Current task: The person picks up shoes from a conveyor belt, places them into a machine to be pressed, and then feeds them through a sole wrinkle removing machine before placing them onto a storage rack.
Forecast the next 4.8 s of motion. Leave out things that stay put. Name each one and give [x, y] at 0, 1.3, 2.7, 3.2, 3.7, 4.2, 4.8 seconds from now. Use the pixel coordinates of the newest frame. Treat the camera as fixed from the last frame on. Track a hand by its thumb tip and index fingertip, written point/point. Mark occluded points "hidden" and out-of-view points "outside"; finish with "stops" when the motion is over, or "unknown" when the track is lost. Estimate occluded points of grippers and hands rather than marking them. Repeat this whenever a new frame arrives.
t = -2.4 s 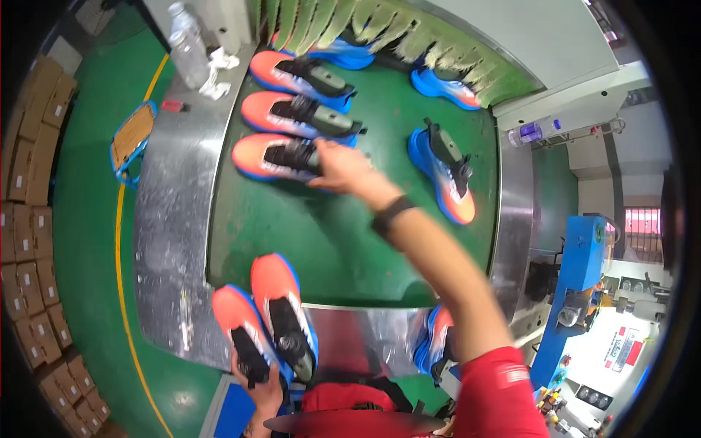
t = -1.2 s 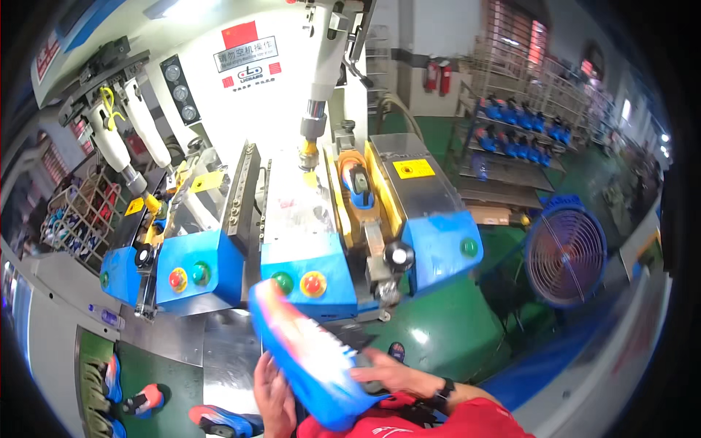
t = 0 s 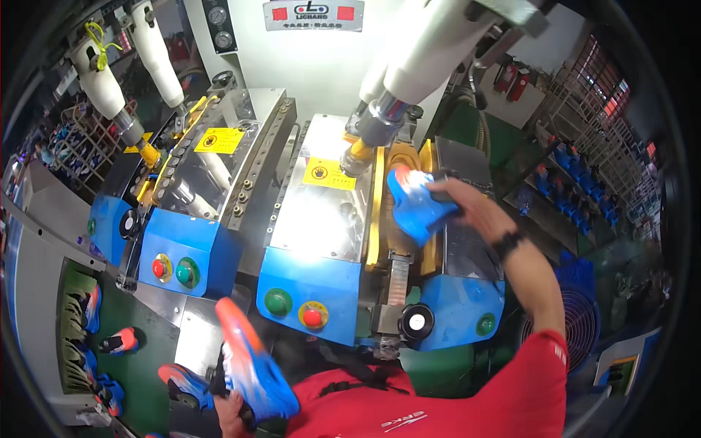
coral and blue sneaker: [418, 203] [386, 208] [393, 203] [392, 204] [399, 205] stops
coral and blue sneaker: [252, 367] hidden hidden [179, 391] stops
left hand: [245, 395]/[233, 367] [238, 357]/[226, 346] [253, 341]/[248, 333] [245, 364]/[240, 357] [248, 356]/[244, 349] [209, 332]/[203, 319] outside
right hand: [426, 195]/[422, 190] [371, 310]/[376, 294] [387, 217]/[406, 203] [387, 204]/[407, 187] [388, 276]/[398, 261] [379, 290]/[385, 269] [448, 63]/[457, 78]

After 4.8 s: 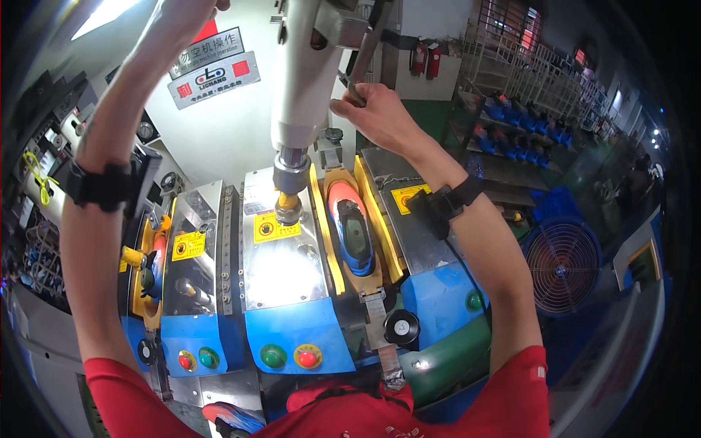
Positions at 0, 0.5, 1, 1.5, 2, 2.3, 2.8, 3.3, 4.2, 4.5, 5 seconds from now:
coral and blue sneaker: [233, 418] [233, 418] [233, 418] [233, 418] [238, 419] [242, 409] outside hidden hidden hidden hidden
right hand: [329, 107]/[346, 111] [338, 108]/[356, 120] [358, 153]/[368, 140] [242, 358]/[229, 344] [255, 432]/[246, 402] [251, 422]/[244, 405] outside unknown

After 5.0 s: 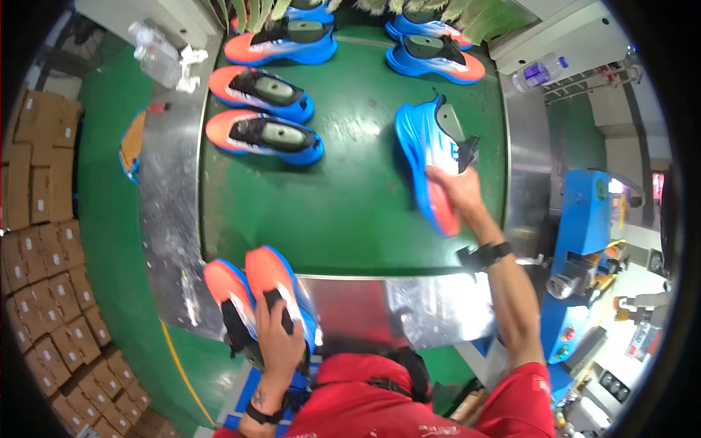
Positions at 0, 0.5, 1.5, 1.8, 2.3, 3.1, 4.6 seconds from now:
coral and blue sneaker: [436, 164] [376, 346] [587, 337] [591, 329] [593, 256] [612, 272] [612, 272]
coral and blue sneaker: [602, 261] [602, 261] [599, 250] [612, 250] [446, 240] [482, 295] [482, 295]
left hand: [294, 323]/[282, 305] [346, 359]/[366, 330] [607, 265]/[611, 245] [624, 245]/[621, 231] [441, 248]/[416, 231] [541, 280]/[542, 246] unknown
right hand: [433, 177]/[444, 172] [447, 408]/[487, 381] [568, 375]/[570, 362] [584, 355]/[579, 348] [599, 249]/[600, 262] [595, 273]/[610, 258] unknown

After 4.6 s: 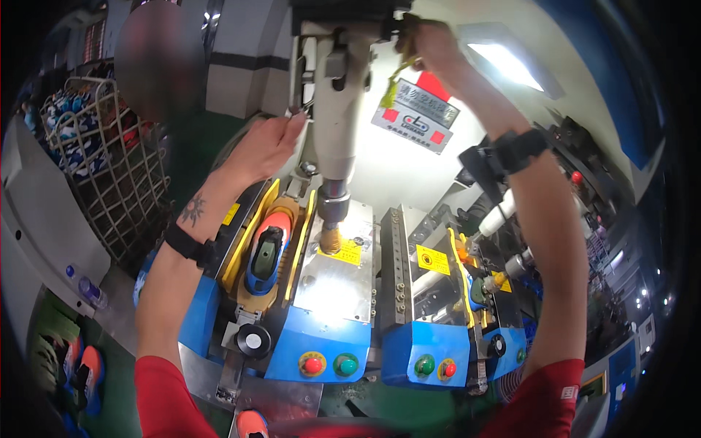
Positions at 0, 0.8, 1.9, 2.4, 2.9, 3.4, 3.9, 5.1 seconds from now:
coral and blue sneaker: [252, 425] [252, 425] [252, 425] [252, 425] [252, 425] outside outside outside
left hand: [302, 114]/[282, 141] [307, 119]/[291, 140] [295, 124]/[291, 133] [303, 115]/[281, 134] [228, 349]/[220, 342] outside/[242, 430] outside outside
right hand: [405, 32]/[400, 39] [428, 29]/[431, 44] [430, 47]/[423, 51] [435, 61]/[431, 66] [347, 388]/[348, 355] outside outside unknown

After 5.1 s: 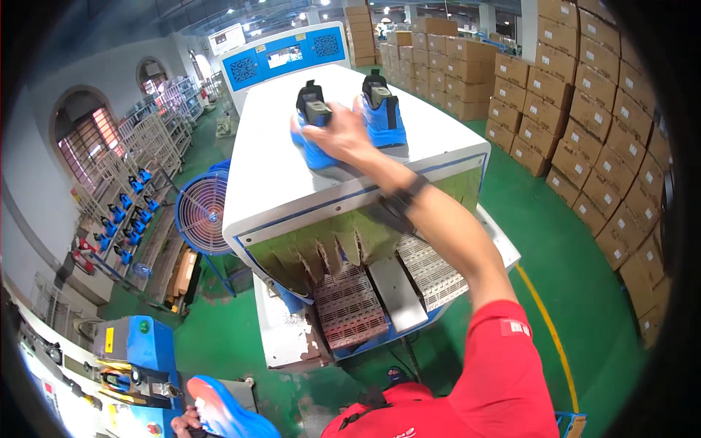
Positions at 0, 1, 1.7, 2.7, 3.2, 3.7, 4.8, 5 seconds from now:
coral and blue sneaker: [119, 377] [119, 377] [119, 377] [119, 377] [119, 377] [128, 378] outside outside
coral and blue sneaker: [315, 129] [394, 258] hidden hidden hidden hidden hidden hidden
coral and blue sneaker: outside outside outside hidden [146, 384] [144, 328] [125, 378] [113, 377]
left hand: [165, 413]/[176, 411] [330, 317]/[320, 299] outside unknown
right hand: [305, 131]/[323, 117] [360, 325]/[354, 317] outside outside [165, 373]/[161, 369] [162, 318]/[167, 314] [128, 377]/[125, 366] [116, 377]/[111, 368]

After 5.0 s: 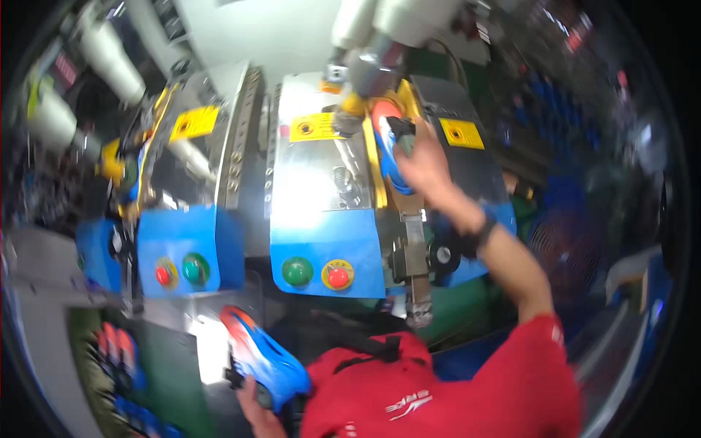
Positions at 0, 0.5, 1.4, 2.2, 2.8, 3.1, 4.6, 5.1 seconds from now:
coral and blue sneaker: [263, 359] [253, 395] [218, 422] hidden hidden hidden hidden hidden
coral and blue sneaker: [394, 145] [351, 162] [351, 162] [351, 162] [351, 162] [351, 162] [351, 162] hidden
left hand: [243, 378]/[243, 366] [248, 414]/[248, 397] outside outside outside outside outside/[326, 429] [488, 387]/[490, 382]
right hand: [391, 147]/[404, 129] [253, 340]/[238, 318] [240, 431]/[221, 409] unknown

